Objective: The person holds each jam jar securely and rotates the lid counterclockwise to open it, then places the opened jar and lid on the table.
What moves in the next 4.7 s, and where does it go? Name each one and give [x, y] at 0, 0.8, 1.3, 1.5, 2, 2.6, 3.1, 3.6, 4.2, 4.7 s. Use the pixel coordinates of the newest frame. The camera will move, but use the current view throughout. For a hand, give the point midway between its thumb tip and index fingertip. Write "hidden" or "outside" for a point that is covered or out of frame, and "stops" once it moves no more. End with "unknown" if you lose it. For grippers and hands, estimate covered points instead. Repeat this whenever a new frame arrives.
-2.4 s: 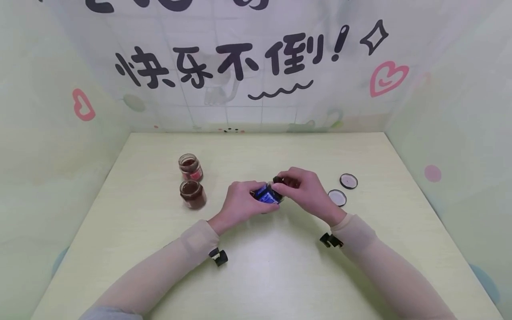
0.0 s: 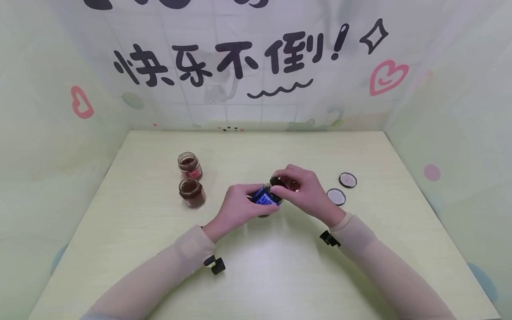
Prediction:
left hand: [269, 198] [266, 202] [265, 204] stops

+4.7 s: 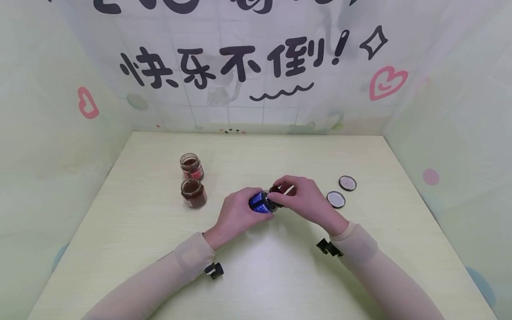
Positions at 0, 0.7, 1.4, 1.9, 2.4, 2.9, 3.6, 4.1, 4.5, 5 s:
dark jam jar with blue label: [261, 203] [260, 202] [259, 201] [259, 200] [258, 196] [255, 189] [248, 182] [244, 178] [240, 176] [237, 174]
black jar lid with white inside: [275, 196] [274, 194] [274, 193] [277, 189] [280, 188] [283, 188] [291, 187] [294, 186] [297, 186] [301, 186]
left hand: [262, 205] [261, 205] [260, 204] [260, 203] [257, 199] [252, 192] [245, 184] [241, 179] [239, 177] [235, 174]
right hand: [264, 193] [262, 193] [262, 192] [265, 189] [268, 188] [273, 188] [282, 186] [288, 186] [292, 187] [296, 188]

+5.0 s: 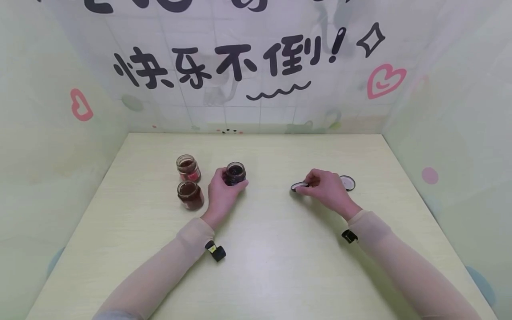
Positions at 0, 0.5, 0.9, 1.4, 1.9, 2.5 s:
dark jam jar with blue label: [234, 175] [232, 173] [230, 173] [227, 171] stops
black jar lid with white inside: [299, 186] [306, 184] [311, 182] [316, 180] stops
left hand: [232, 175] [230, 173] [228, 173] [225, 171] stops
right hand: [294, 188] [301, 187] [307, 185] [311, 184] stops

